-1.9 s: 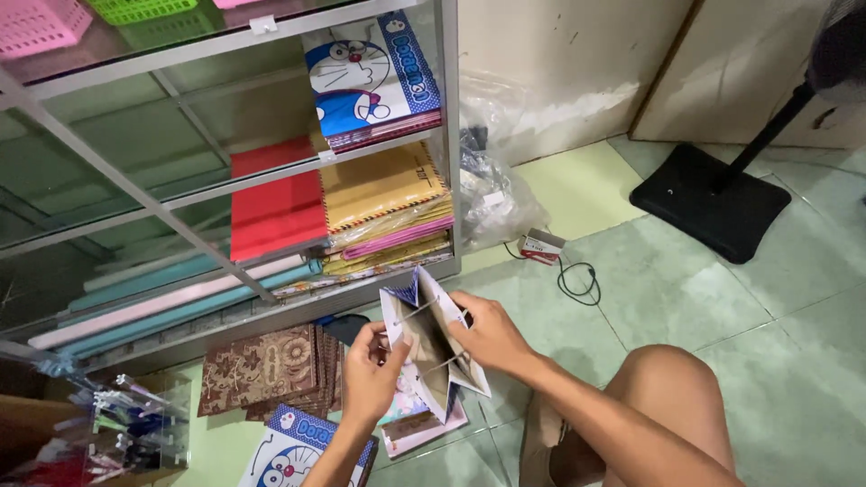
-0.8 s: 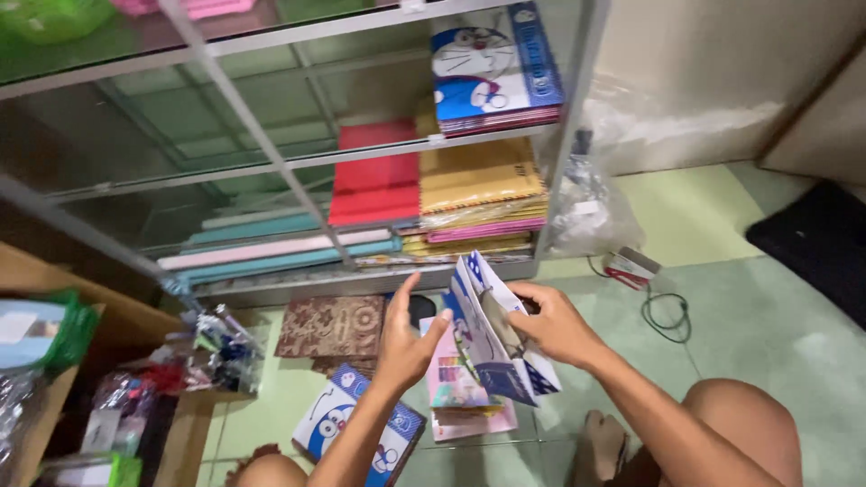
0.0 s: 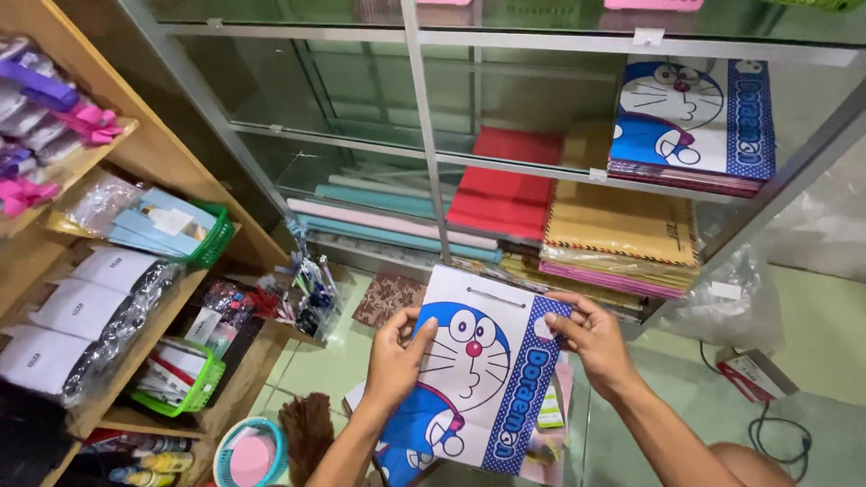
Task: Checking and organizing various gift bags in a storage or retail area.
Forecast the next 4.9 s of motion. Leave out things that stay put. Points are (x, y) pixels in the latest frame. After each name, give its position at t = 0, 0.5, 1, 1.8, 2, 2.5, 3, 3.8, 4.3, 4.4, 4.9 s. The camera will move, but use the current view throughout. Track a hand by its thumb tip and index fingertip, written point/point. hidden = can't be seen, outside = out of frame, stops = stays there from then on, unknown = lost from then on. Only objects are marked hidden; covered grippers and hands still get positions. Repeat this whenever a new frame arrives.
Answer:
blue and white Doraemon gift bag: (476, 371) (496, 332) (515, 311) (491, 314) (498, 312) (488, 311) (487, 310) (481, 307) (494, 308) (498, 312) (529, 287)
left hand: (434, 323)/(434, 321) (428, 311)/(432, 311) (424, 312)/(406, 292) (437, 323)/(466, 318) (434, 318)/(465, 326) (423, 315)/(445, 307) (424, 315)/(445, 308) (415, 312)/(442, 310) (503, 368)/(499, 327) (516, 383)/(502, 331) (506, 385)/(487, 317)
right hand: (550, 317)/(546, 298) (546, 334)/(546, 314) (549, 341)/(549, 318) (525, 328)/(556, 276) (545, 323)/(568, 273) (537, 326)/(564, 272) (520, 338)/(543, 285) (528, 340)/(538, 293) (525, 341)/(502, 329) (530, 337)/(511, 334) (605, 285)/(580, 275)

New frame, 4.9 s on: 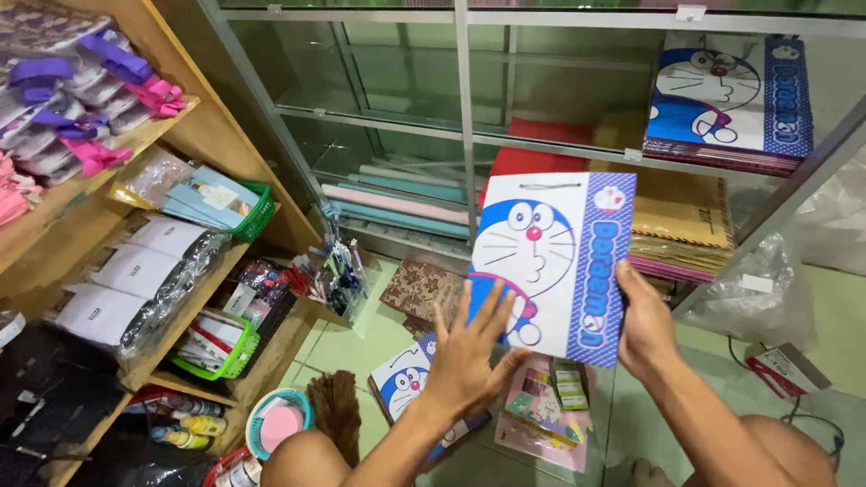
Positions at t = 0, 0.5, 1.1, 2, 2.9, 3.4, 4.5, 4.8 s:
blue and white Doraemon gift bag: (551, 265) (544, 262) (516, 281) (511, 297) (502, 293) (513, 290) (517, 319) (494, 310)
left hand: (529, 353)/(510, 291) (487, 312)/(461, 263) (514, 338)/(516, 300) (503, 335)/(506, 299) (506, 328)/(500, 302) (455, 303)/(440, 273) (498, 337)/(515, 326) (484, 337)/(496, 304)
right hand: (625, 266)/(601, 257) (624, 263)/(598, 257) (519, 336)/(518, 308) (532, 331)/(520, 312) (502, 367)/(504, 318) (572, 295)/(565, 278) (539, 339)/(537, 289) (493, 375)/(500, 320)

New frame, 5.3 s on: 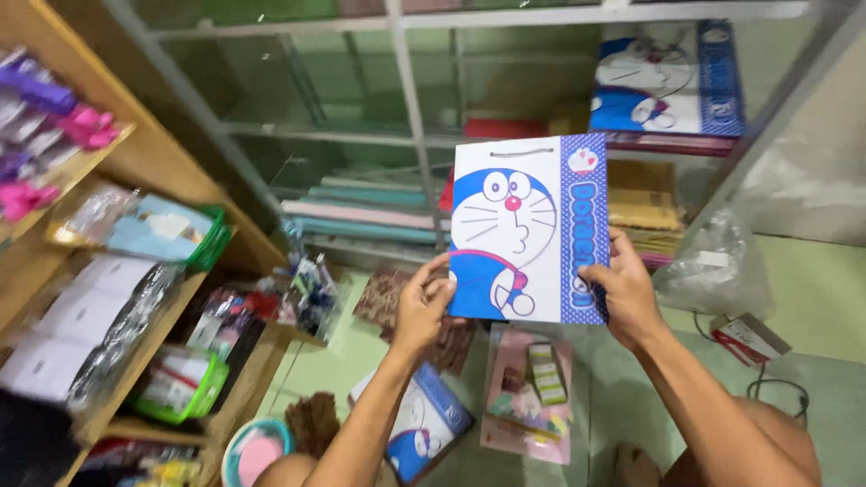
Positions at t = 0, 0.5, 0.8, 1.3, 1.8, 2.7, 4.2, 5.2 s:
blue and white Doraemon gift bag: (529, 230) (657, 91) (674, 82) (676, 79) (620, 123) stops
blue and white Doraemon gift bag: (417, 418) (417, 418) (417, 418) (417, 418) (417, 418) (382, 371) (386, 319) (401, 315)
left hand: (454, 285)/(446, 255) (563, 126)/(557, 109) (595, 144)/(579, 113) (588, 146)/(576, 117) (427, 330)/(412, 318) (405, 403)/(379, 407) (426, 324)/(427, 295) (404, 313)/(399, 287)
right hand: (580, 270)/(586, 233) (668, 151)/(700, 100) (625, 174)/(641, 135) (626, 178)/(638, 134) (506, 316)/(495, 295) (434, 371)/(437, 359) (443, 351)/(438, 302) (483, 302)/(467, 268)

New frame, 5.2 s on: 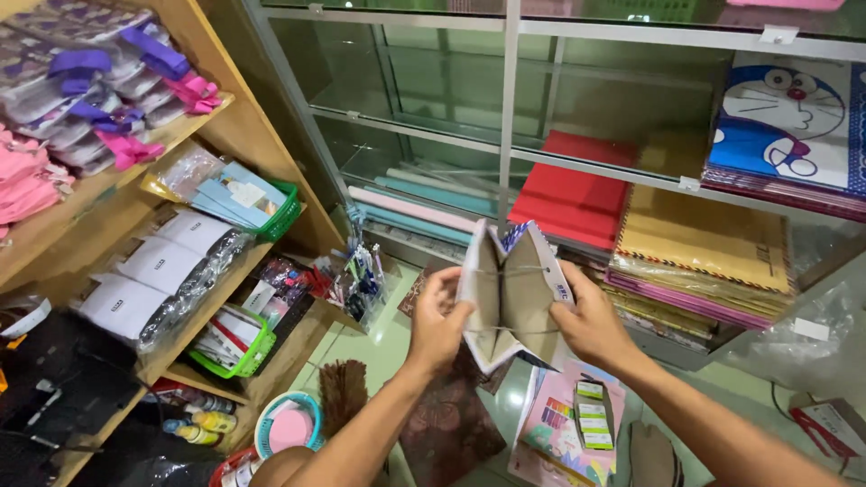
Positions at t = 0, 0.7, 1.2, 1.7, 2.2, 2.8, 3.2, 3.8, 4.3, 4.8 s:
blue and white Doraemon gift bag: (513, 298) (468, 287) (512, 303) (523, 293) (520, 266) (520, 261) (504, 272) (510, 270) (568, 220) (494, 260)
left hand: (466, 301)/(464, 273) (467, 297)/(464, 308) (522, 341)/(495, 279) (501, 318)/(508, 297) (500, 313)/(495, 270) (519, 331)/(510, 281) (521, 331)/(501, 284) (485, 309)/(495, 283) (507, 321)/(506, 308) (524, 345)/(509, 318)
right hand: (556, 303)/(544, 264) (516, 325)/(529, 270) (541, 299)/(520, 280) (544, 298)/(533, 277) (554, 291)/(554, 264) (522, 305)/(515, 278) (521, 308)/(510, 282) (523, 309)/(512, 289) (588, 261)/(580, 260) (521, 306)/(506, 298)

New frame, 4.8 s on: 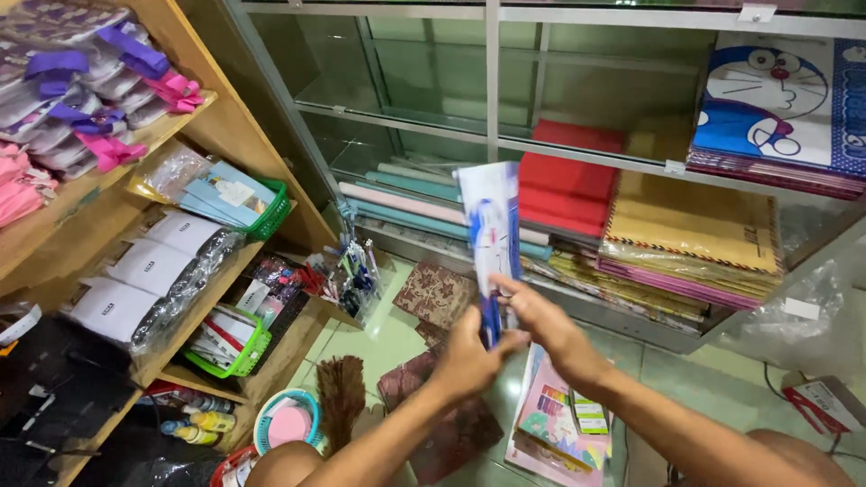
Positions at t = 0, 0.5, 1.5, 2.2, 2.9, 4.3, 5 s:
blue and white Doraemon gift bag: (492, 250) (513, 252) (792, 107) (821, 97) (725, 108) stops
pink and green butterfly gift bag: (438, 415) (438, 415) (438, 415) (438, 415) (438, 415) (443, 293) (429, 247)
left hand: (525, 336)/(508, 309) (460, 279)/(471, 274) (662, 151)/(660, 119) (691, 163)/(691, 121) (491, 310)/(476, 284) (437, 290)/(416, 286) (397, 265)/(431, 272)
right hand: (521, 297)/(505, 289) (561, 264)/(573, 232) (734, 188)/(759, 144) (737, 204)/(764, 146) (571, 326)/(555, 298) (488, 281)/(475, 256) (475, 343)/(458, 332)

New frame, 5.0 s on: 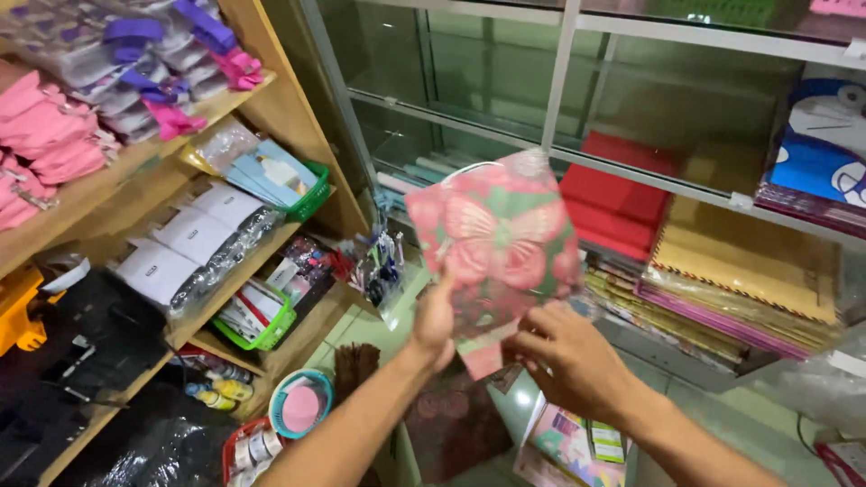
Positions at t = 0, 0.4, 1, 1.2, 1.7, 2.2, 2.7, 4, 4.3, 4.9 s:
pink and green butterfly gift bag: (497, 257) (528, 275) (552, 301) (545, 297) (525, 290) (536, 284) (537, 309) (541, 307) (535, 300) (534, 288)
left hand: (452, 269)/(484, 281) (469, 276)/(494, 271) (526, 304)/(539, 273) (543, 310)/(540, 263) (510, 303)/(524, 297) (439, 255)/(424, 244) (534, 310)/(556, 301) (528, 314)/(535, 281) (498, 295)/(515, 309) (473, 277)/(476, 297)
right hand: (526, 365)/(509, 350) (559, 345)/(550, 318) (538, 336)/(534, 304) (550, 324)/(538, 295) (543, 314)/(530, 297) (588, 272)/(578, 262) (542, 308)/(538, 307) (543, 305)/(538, 294) (560, 310)/(543, 313) (586, 299)/(569, 304)

